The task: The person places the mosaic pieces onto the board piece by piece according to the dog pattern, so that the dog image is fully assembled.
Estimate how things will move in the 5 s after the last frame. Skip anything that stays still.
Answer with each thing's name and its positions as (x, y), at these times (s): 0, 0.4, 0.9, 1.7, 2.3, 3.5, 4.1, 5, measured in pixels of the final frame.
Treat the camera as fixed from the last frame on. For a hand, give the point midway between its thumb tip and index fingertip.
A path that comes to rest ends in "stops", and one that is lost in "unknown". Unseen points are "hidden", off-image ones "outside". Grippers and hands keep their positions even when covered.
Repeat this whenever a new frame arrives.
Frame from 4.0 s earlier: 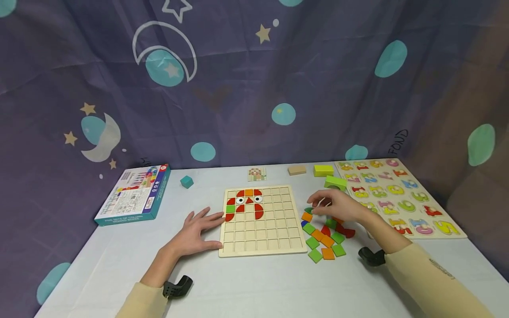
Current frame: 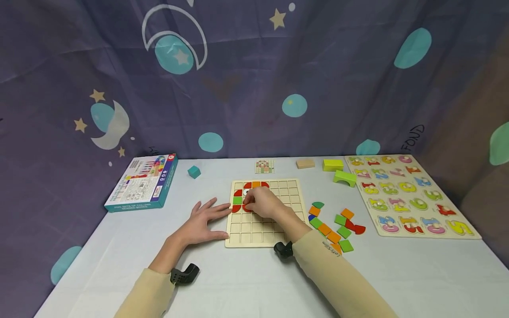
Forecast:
orange square tile: (314, 211) (314, 211) (314, 211) (314, 211) (314, 211) (295, 203) (265, 201) (256, 208)
right hand: (252, 207) (251, 209) (258, 205) (310, 203) (319, 211) (299, 201) (270, 200) (262, 208)

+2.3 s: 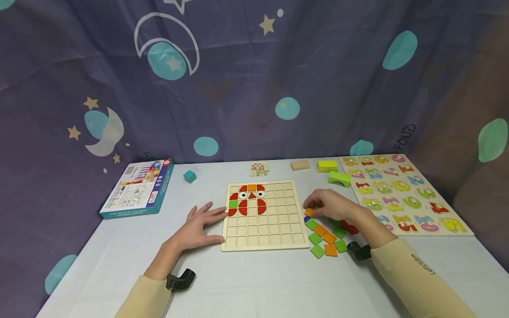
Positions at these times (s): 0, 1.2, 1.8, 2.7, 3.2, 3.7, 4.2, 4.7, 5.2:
orange square tile: (309, 212) (289, 204) (261, 203) (252, 211) stops
right hand: (314, 212) (294, 203) (266, 203) (257, 210) (263, 205) (295, 201) (329, 206) (345, 211) (348, 215)

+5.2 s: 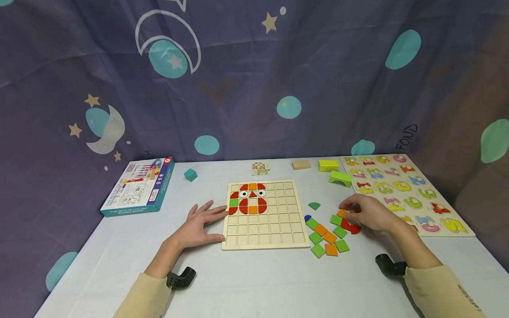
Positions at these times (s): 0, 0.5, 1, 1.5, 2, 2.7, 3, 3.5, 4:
green square tile: (336, 220) (336, 220) (336, 220) (335, 219) (321, 213) (268, 209) (255, 215) (253, 220) (253, 219)
right hand: (348, 215) (348, 216) (343, 216) (339, 221) (326, 212) (272, 207) (261, 213) (258, 218) (263, 215)

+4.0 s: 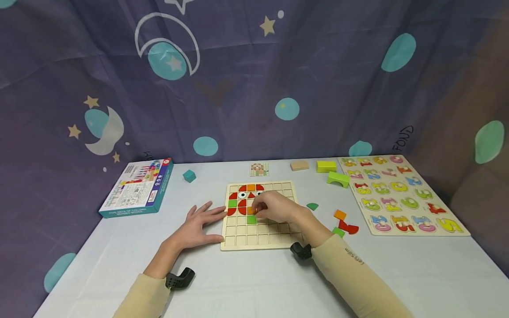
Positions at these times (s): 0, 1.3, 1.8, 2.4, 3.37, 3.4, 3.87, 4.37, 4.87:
green square tile: (310, 224) (310, 224) (310, 222) (309, 224) (283, 221) (281, 221) (257, 225) (251, 229) (251, 229)
right hand: (261, 216) (317, 225) (314, 226) (314, 222) (290, 219) (287, 219) (262, 222) (256, 228) (257, 227)

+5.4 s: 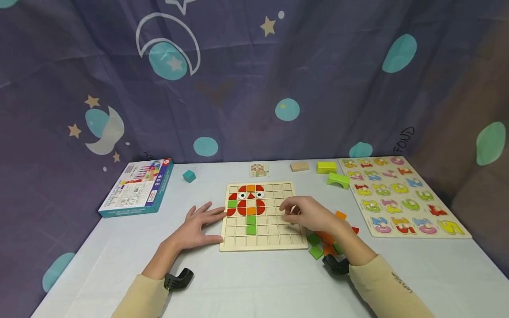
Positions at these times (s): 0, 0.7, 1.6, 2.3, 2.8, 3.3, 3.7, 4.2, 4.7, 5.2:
green square tile: (313, 239) (313, 239) (313, 240) (315, 240) (305, 235) (272, 235) (253, 237) (251, 240) stops
right hand: (289, 217) (316, 236) (316, 243) (318, 240) (308, 233) (277, 234) (258, 235) (255, 240) (259, 233) (276, 214)

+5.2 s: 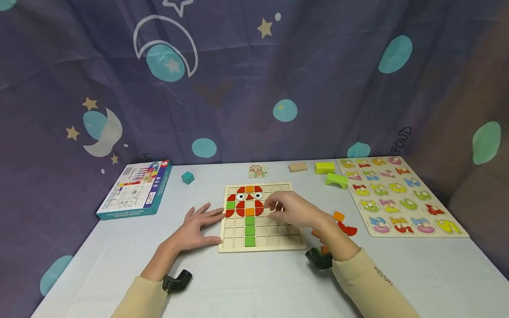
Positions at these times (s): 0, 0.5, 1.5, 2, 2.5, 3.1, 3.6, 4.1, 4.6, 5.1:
orange square tile: (317, 233) (317, 233) (317, 232) (316, 232) (296, 222) (267, 217) (260, 221) stops
right hand: (274, 215) (305, 216) (321, 234) (320, 232) (302, 220) (272, 215) (265, 220) (273, 217) (302, 220) (327, 237)

